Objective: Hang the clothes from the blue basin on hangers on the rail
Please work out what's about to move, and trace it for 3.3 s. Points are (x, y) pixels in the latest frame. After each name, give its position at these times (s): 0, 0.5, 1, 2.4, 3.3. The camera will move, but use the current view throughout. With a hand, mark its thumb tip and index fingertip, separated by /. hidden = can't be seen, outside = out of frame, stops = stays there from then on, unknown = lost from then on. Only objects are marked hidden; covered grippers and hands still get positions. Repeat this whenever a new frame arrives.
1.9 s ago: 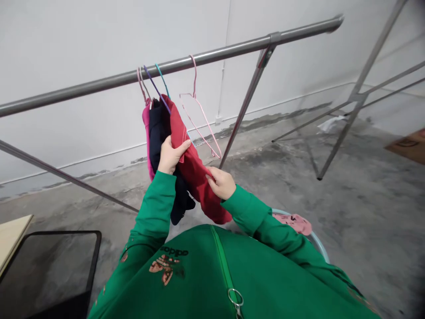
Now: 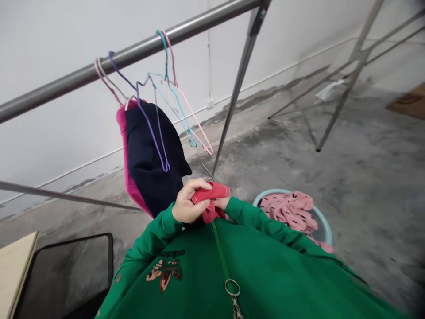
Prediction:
red garment: (211, 198) (240, 177) (343, 208) (312, 211) (312, 211)
navy garment: (154, 158) (154, 158) (154, 158) (154, 158) (167, 163)
left hand: (207, 196)/(206, 185) (245, 208)/(245, 193) (258, 197)/(259, 187) (150, 176)/(133, 163) (171, 147)/(161, 137)
right hand: (206, 203)/(200, 192) (278, 177)/(251, 170) (390, 195)/(391, 185) (226, 187)/(223, 179) (192, 174)/(186, 170)

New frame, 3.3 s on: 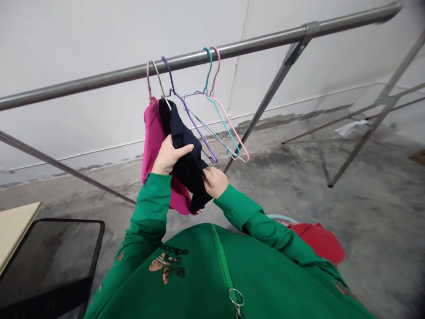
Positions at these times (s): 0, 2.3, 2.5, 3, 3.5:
navy garment: (186, 159) outside outside (366, 233) (313, 230)
left hand: (194, 146)/(185, 135) (300, 195)/(298, 180) (261, 198)/(261, 194) (227, 205)/(224, 205) (175, 166)/(173, 166)
right hand: (203, 177)/(198, 172) (314, 230)/(324, 215) outside unknown

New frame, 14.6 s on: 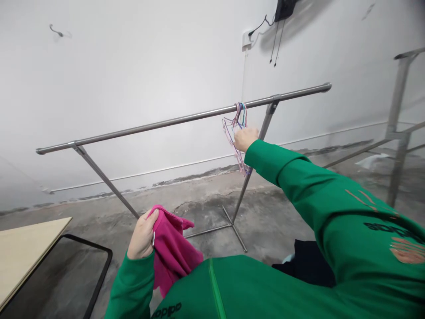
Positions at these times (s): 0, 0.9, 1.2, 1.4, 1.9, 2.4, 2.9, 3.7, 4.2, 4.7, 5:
magenta shirt: (173, 248) (172, 243) (169, 227) (179, 223) (198, 230) (207, 225) (199, 210) (190, 229) (177, 227) (180, 219) (179, 217)
pink hanger: (234, 137) (246, 183) (255, 201) (202, 221) (182, 227) (209, 205) (205, 198) (199, 202) (184, 203) (178, 195) (179, 189)
left hand: (164, 210)/(164, 213) (166, 199)/(166, 201) (168, 180)/(168, 183) (185, 183)/(188, 187) (181, 224)/(187, 213) (166, 207)/(173, 204) (181, 200)/(184, 200) (153, 208)/(156, 206) (146, 209)/(147, 207) (150, 204)/(149, 204) (149, 203)/(150, 202)
right hand: (236, 142)/(238, 141) (246, 172)/(244, 165) (258, 189)/(250, 192) (216, 209)/(215, 210) (191, 203)/(201, 204) (212, 189)/(220, 192) (209, 185)/(214, 191) (220, 197)/(219, 198) (212, 199)/(208, 196) (212, 197)/(211, 196) (216, 215)/(214, 218)

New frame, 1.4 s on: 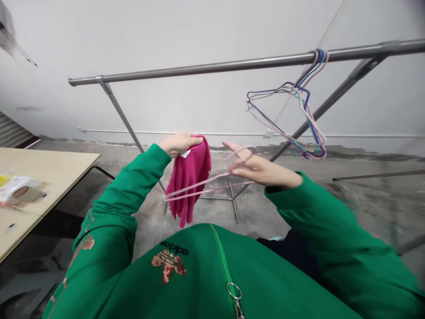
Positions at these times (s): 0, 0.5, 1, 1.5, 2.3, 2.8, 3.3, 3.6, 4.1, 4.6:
magenta shirt: (189, 177) (206, 187) (214, 187) (210, 172) (198, 186) (186, 182) (190, 176) (189, 174) (194, 173) (206, 178)
pink hanger: (216, 177) (195, 177) (224, 168) (223, 160) (214, 163) (198, 162) (193, 154) (197, 148) (201, 149) (206, 146)
left hand: (204, 142)/(206, 147) (190, 180)/(198, 173) (179, 163)/(186, 162) (195, 159)/(198, 160) (168, 158)/(171, 158) (161, 157)/(162, 157) (165, 155)/(165, 156) (164, 154)/(165, 154) (171, 166)/(168, 162) (157, 166)/(152, 164)
right hand: (231, 173)/(229, 174) (208, 161)/(216, 165) (231, 155)/(238, 161) (230, 151)/(232, 158) (234, 167)/(233, 167) (225, 167)/(221, 164) (225, 166)/(225, 165) (224, 182)/(222, 184) (229, 160)/(227, 164) (242, 155)/(239, 157)

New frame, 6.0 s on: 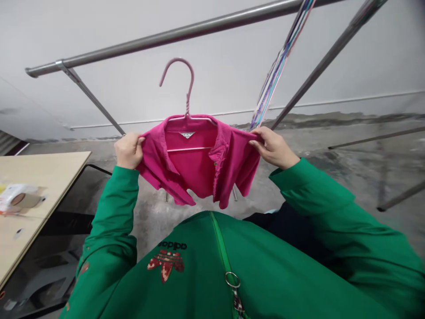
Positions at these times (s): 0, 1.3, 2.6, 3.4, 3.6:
navy garment: (289, 229) hidden hidden (301, 237) (299, 237)
magenta shirt: (196, 161) (191, 172) (137, 160) (151, 143) (151, 143)
pink hanger: (188, 127) (163, 128) (83, 83) hidden hidden
left hand: (141, 139)/(142, 140) (126, 135)/(127, 130) (137, 185)/(141, 187) (217, 195)/(217, 196) (231, 201)/(229, 202)
right hand: (250, 142)/(249, 139) (181, 149)/(182, 149) (104, 129)/(109, 127) (304, 238)/(328, 254) (311, 243)/(337, 259)

